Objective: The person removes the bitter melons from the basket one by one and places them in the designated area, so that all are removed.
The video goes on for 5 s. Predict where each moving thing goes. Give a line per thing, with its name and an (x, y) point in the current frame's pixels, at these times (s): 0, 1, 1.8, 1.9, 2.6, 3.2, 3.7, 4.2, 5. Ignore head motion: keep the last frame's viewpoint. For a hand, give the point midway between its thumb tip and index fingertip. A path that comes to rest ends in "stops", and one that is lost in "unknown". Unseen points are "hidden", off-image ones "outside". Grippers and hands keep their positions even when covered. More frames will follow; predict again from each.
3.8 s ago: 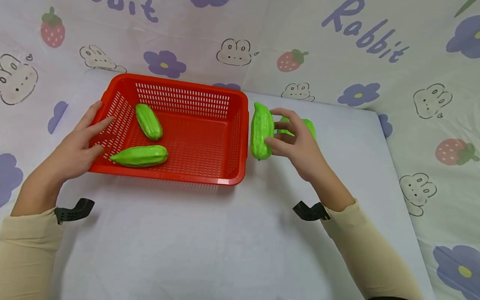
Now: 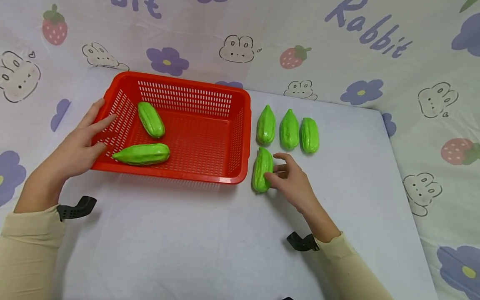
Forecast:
right hand: (270, 163) (283, 145) (268, 128) (264, 125) (232, 115) (211, 115) (196, 120) (183, 121) (166, 127)

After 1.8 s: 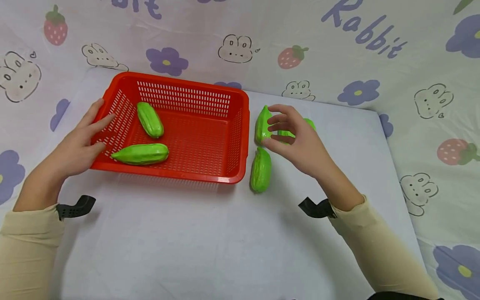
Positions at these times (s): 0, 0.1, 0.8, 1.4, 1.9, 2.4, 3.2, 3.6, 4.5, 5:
right hand: (266, 127) (262, 125) (230, 115) (210, 115) (194, 119) (182, 121) (165, 127) (161, 132) (156, 146) (152, 150)

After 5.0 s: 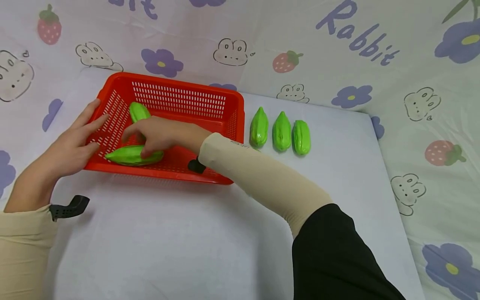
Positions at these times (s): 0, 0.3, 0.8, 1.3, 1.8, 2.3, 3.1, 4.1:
green bitter melon: (136, 155) (136, 156) (137, 153) (140, 143) (147, 131) (154, 123) (167, 115) (190, 102)
right hand: (147, 151) (147, 152) (149, 151) (153, 141) (159, 131) (167, 123) (178, 115) (201, 103)

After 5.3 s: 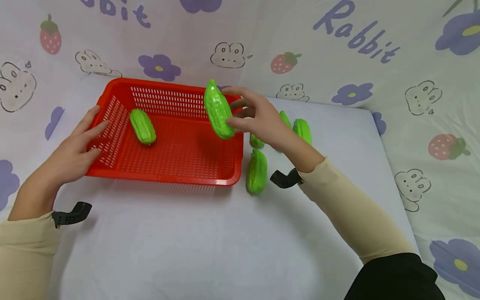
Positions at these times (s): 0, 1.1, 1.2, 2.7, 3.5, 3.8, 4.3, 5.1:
green bitter melon: (219, 111) (251, 122) (254, 124) (282, 139) (285, 154) (285, 161) (284, 168) (282, 172)
right hand: (229, 111) (259, 122) (261, 123) (288, 137) (291, 152) (291, 157) (290, 163) (288, 168)

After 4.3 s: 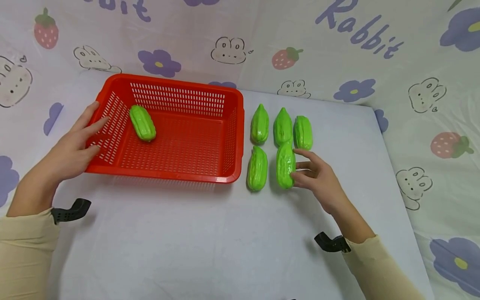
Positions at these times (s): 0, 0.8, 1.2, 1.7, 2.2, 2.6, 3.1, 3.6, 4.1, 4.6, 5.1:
green bitter melon: (285, 166) (280, 169) (277, 172) (278, 172) (279, 172) stops
right hand: (291, 161) (288, 166) (286, 166) (288, 167) (288, 167) (290, 165) (297, 156) (300, 145) (295, 135) (287, 126) (273, 111)

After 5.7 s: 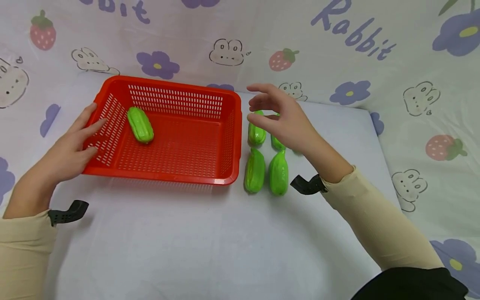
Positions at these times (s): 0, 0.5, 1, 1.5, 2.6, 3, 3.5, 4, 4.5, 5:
right hand: (251, 106) (236, 98) (214, 93) (198, 94) (170, 103) (161, 108) (154, 112) (151, 117) (149, 123) (147, 126)

